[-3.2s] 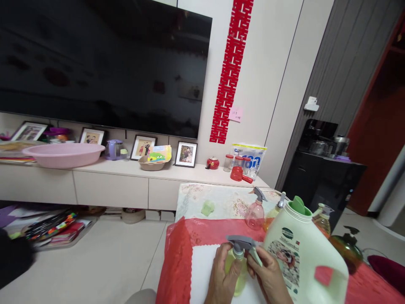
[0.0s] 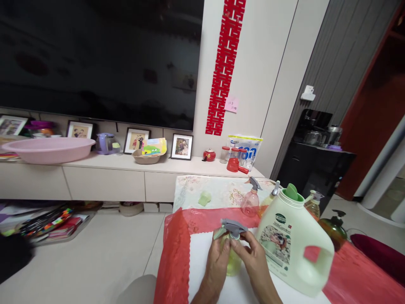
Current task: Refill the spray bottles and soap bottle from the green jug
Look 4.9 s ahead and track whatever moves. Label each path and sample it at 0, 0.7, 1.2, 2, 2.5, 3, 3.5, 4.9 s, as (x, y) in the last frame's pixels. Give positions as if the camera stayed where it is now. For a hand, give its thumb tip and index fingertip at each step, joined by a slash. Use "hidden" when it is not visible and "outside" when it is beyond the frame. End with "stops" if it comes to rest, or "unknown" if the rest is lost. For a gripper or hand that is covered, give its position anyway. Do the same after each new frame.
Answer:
yellow spray bottle with grey trigger: (233, 252) (233, 251) (232, 250) (231, 244) (232, 244) (235, 244) (235, 247) (243, 268)
left hand: (230, 239)/(231, 228) (229, 239)/(231, 230) (230, 240)/(231, 230) (241, 252)/(233, 232) (240, 253)/(233, 230) (243, 258)/(237, 233) (248, 264)/(240, 236) (248, 263)/(243, 241)
right hand: (232, 239)/(232, 234) (232, 239)/(230, 229) (232, 239)/(230, 228) (230, 237)/(231, 233) (233, 239)/(230, 233) (234, 240)/(230, 233) (235, 243)/(235, 242) (247, 275)/(247, 245)

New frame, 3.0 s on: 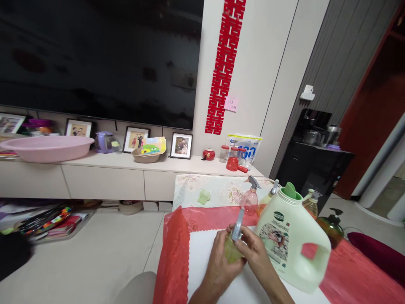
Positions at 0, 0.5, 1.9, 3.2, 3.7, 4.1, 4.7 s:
yellow spray bottle with grey trigger: (234, 242) (234, 245) (242, 266) (258, 258) (246, 257) (264, 283) outside
left hand: (242, 255)/(236, 231) (246, 261)/(239, 234) (246, 261)/(242, 239) (249, 278)/(256, 243) (225, 254)/(247, 260) (240, 273)/(260, 276) (255, 294)/(266, 282)
right hand: (233, 238)/(229, 231) (233, 241)/(234, 240) (245, 272)/(246, 243) (248, 273)/(265, 238) (249, 297)/(256, 236) outside/(251, 275) outside/(379, 300)

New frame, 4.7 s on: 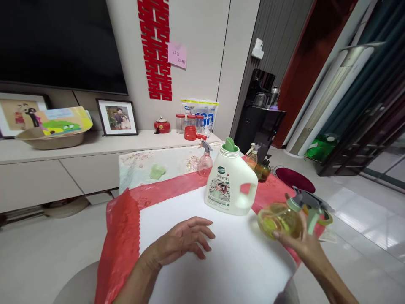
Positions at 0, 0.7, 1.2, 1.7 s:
yellow spray bottle with grey trigger: (283, 220) (278, 191) (276, 180) (275, 182)
left hand: (196, 240)/(210, 225) (195, 239)/(209, 222) (193, 222)/(205, 214) (199, 217)/(200, 212)

